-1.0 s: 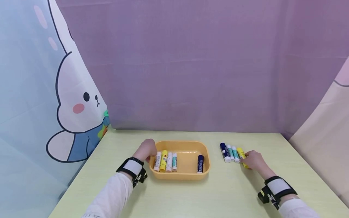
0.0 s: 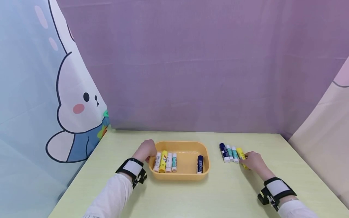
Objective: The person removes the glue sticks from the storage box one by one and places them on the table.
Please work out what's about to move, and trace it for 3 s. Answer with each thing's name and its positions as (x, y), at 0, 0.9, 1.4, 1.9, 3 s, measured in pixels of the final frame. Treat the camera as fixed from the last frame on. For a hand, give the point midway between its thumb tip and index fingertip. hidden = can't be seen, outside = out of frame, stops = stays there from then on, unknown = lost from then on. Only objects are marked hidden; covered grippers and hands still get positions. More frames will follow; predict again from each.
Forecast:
right hand: (243, 159) (243, 159) (243, 159) (243, 157) (218, 128)

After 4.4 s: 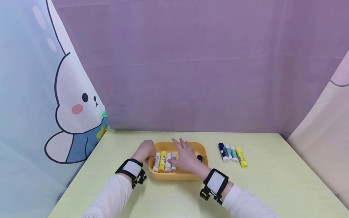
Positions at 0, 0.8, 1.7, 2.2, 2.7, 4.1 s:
white and teal glue stick: (173, 161) (173, 161) (173, 159) (173, 159) (175, 161) (189, 146)
right hand: (169, 149) (170, 156) (171, 158) (172, 160) (174, 164) (186, 149)

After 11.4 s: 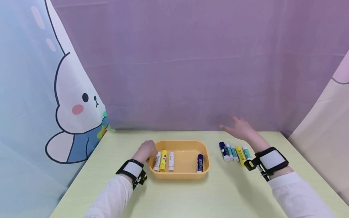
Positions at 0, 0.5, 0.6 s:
right hand: (223, 121) (198, 113) (193, 113)

